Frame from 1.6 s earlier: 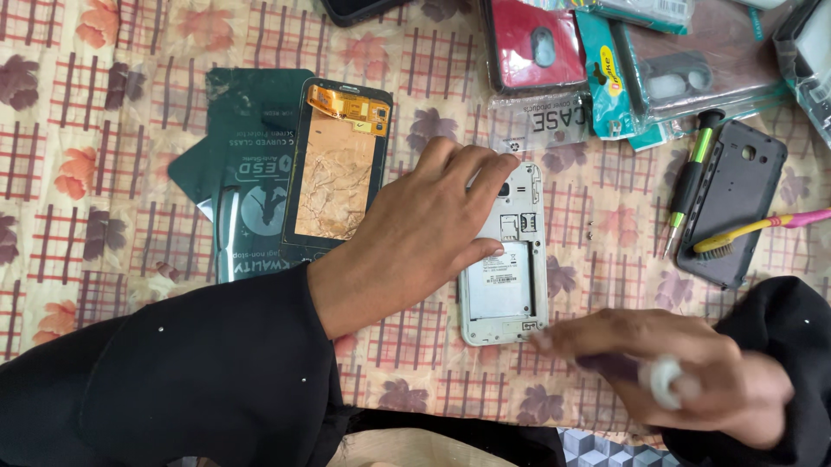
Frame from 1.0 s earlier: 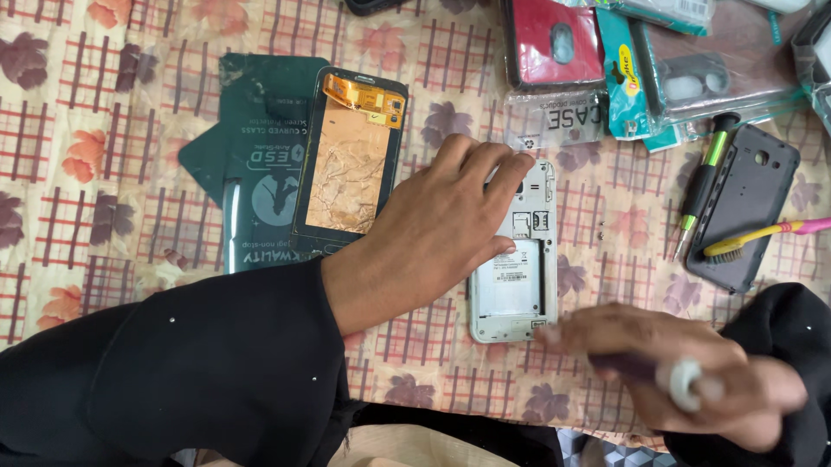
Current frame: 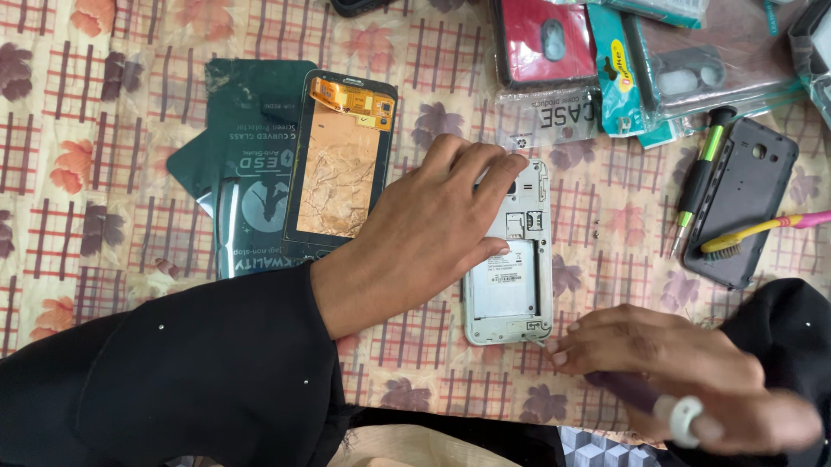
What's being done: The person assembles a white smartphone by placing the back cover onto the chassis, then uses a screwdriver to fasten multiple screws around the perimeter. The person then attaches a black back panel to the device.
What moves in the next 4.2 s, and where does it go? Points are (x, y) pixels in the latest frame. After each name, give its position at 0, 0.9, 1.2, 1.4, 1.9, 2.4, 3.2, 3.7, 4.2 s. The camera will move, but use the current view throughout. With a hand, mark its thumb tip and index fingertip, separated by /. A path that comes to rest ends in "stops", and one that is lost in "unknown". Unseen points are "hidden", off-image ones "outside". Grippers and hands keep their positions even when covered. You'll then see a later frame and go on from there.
purple and white screwdriver: (623, 387) (816, 266) (806, 278) (800, 282) (781, 289) (773, 299) (765, 304) (761, 307) (761, 311)
left hand: (501, 253)/(516, 156) (538, 238)/(571, 228) (563, 211)/(570, 218) (586, 207)/(573, 212) (540, 168)/(551, 162) (532, 187)/(543, 185) (565, 200)/(556, 192) (549, 200)/(555, 196) (554, 204)/(551, 200)
right hand: (642, 405)/(610, 353) (755, 282)/(783, 270) (725, 285)/(769, 271) (713, 286)/(756, 273) (697, 290)/(739, 275) (689, 296)/(723, 287) (686, 300)/(714, 289) (680, 303)/(704, 301) (685, 304)/(717, 302)

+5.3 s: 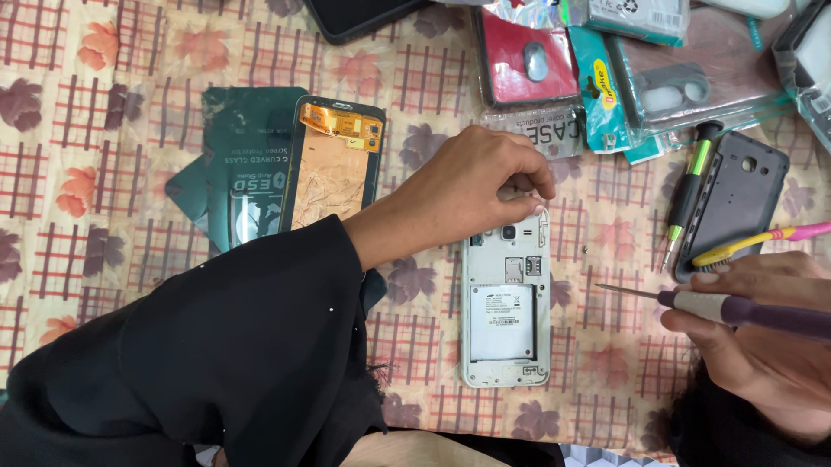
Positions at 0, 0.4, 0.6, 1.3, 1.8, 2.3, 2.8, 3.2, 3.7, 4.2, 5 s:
purple and white screwdriver: (738, 310) (733, 311) (731, 313) (760, 302) (748, 298) (741, 302) (743, 307) (738, 301) (737, 305) (724, 303) (741, 309)
left hand: (535, 203)/(545, 191) (535, 204)/(545, 193) (532, 206)/(534, 201) (542, 226)/(546, 235) (572, 233)/(584, 216) (505, 242)/(509, 232) (498, 240)/(506, 233) (516, 234)/(500, 229) (509, 235)/(504, 226) (504, 237)/(505, 226) (552, 229)/(550, 219)
right hand: (658, 318)/(673, 321) (653, 314)/(665, 323) (655, 307)/(667, 321) (693, 290)/(734, 282) (684, 285)/(712, 285) (684, 292)/(690, 298) (677, 289)/(695, 296) (679, 289)/(690, 293) (672, 303)/(686, 303) (675, 299)/(684, 293) (684, 302)/(692, 292)

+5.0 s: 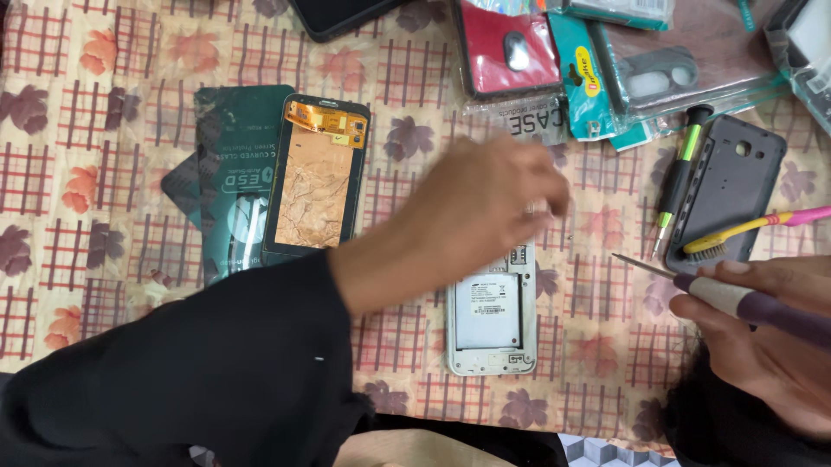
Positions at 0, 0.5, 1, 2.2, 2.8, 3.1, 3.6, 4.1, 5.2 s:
purple and white screwdriver: (756, 307) (739, 318) (726, 308) (728, 315) (724, 317) (719, 315) (721, 321) (720, 323) (651, 199)
left hand: (549, 228)/(548, 217) (553, 228)/(562, 231) (470, 199)/(465, 185) (443, 208)/(459, 197) (432, 215)/(455, 205) (442, 210)/(456, 201) (443, 203)/(456, 197) (444, 207)/(457, 202) (456, 219)/(465, 216)
right hand: (695, 300)/(703, 290) (705, 307)/(709, 292) (708, 301)/(702, 284) (705, 310)/(705, 296) (713, 294)/(693, 294) (717, 297)/(697, 297) (686, 312)/(663, 323) (704, 294)/(680, 329) (611, 204)/(752, 170)

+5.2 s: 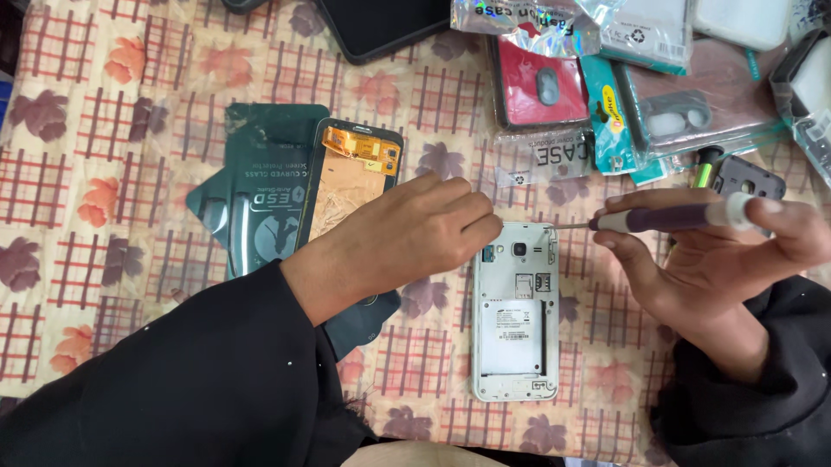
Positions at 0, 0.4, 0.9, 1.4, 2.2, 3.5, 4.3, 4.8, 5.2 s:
purple and white screwdriver: (652, 219) (650, 231) (655, 234) (645, 226) (631, 204) (635, 203) (628, 199) (623, 246) (610, 255)
left hand: (466, 231)/(475, 229) (471, 226)/(474, 230) (478, 233)/(488, 222) (491, 232)/(490, 220) (490, 232)/(483, 222) (489, 227)/(485, 218) (493, 294)/(508, 222) (494, 294)/(512, 229) (496, 293)/(513, 228)
right hand: (612, 223)/(746, 196) (613, 232)/(747, 215) (614, 233)/(746, 218) (610, 236)/(724, 197) (605, 228)/(702, 177) (590, 231)/(672, 184) (585, 222)/(699, 174) (596, 247)/(695, 218) (594, 264)/(666, 237)

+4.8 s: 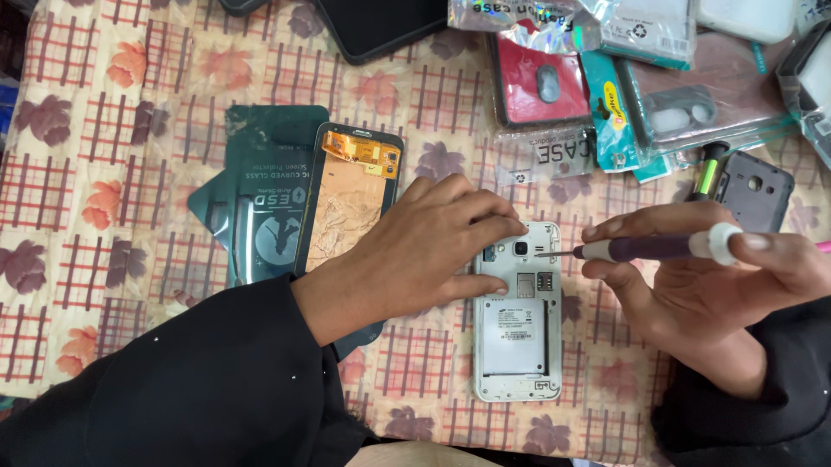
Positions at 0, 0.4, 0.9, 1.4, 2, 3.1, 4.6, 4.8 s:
purple and white screwdriver: (630, 249) (617, 259) (607, 257) (609, 256) (603, 253) (571, 244) (565, 242) (574, 245)
left hand: (499, 297)/(516, 230) (500, 295)/(518, 229) (501, 296)/(518, 231) (501, 297)/(527, 174) (501, 293)/(524, 176) (509, 313)/(528, 182) (515, 313)/(533, 188) (515, 314)/(534, 190)
right hand: (603, 249)/(705, 222) (600, 267)/(675, 241) (586, 269)/(666, 238) (565, 270)/(660, 207) (574, 271)/(646, 231) (535, 253)/(616, 207) (544, 255)/(617, 226) (551, 257)/(615, 212)

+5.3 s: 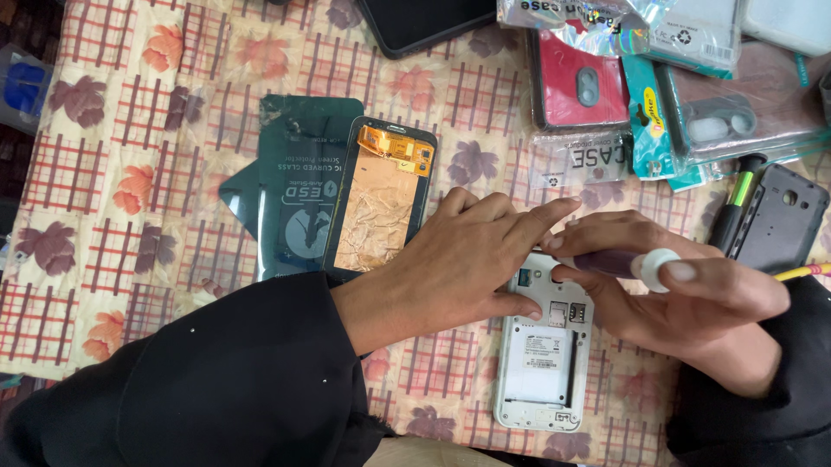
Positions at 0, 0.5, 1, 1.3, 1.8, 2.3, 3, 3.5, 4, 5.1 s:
purple and white screwdriver: (602, 262) (597, 265) (592, 262) (569, 253) (586, 263) (562, 330) (590, 257) (678, 238) (621, 198) hidden
white smartphone chassis: (544, 340) (544, 340) (544, 340) (544, 340) (544, 340) (544, 340) (544, 340) (544, 340) (544, 340) (585, 310)
cracked phone display with copper backing: (382, 202) (382, 202) (382, 202) (382, 202) (382, 202) (382, 202) (382, 202) (382, 202) (382, 202) (404, 233)
left hand: (540, 323)/(569, 199) (539, 323)/(563, 204) (539, 321)/(572, 202) (534, 306)/(554, 191) (543, 303)/(555, 187) (532, 292)/(566, 194) (547, 304)/(555, 213) (533, 289)/(568, 208) (424, 277)/(344, 194) (431, 221)/(415, 167)
right hand: (576, 285)/(652, 243) (573, 276)/(647, 244) (571, 279)/(581, 234) (573, 278)/(615, 259) (585, 276)/(638, 266) (554, 355)/(582, 365) (571, 267)/(633, 247) (608, 245)/(734, 223) (586, 299)/(601, 213) (585, 315)/(628, 242)

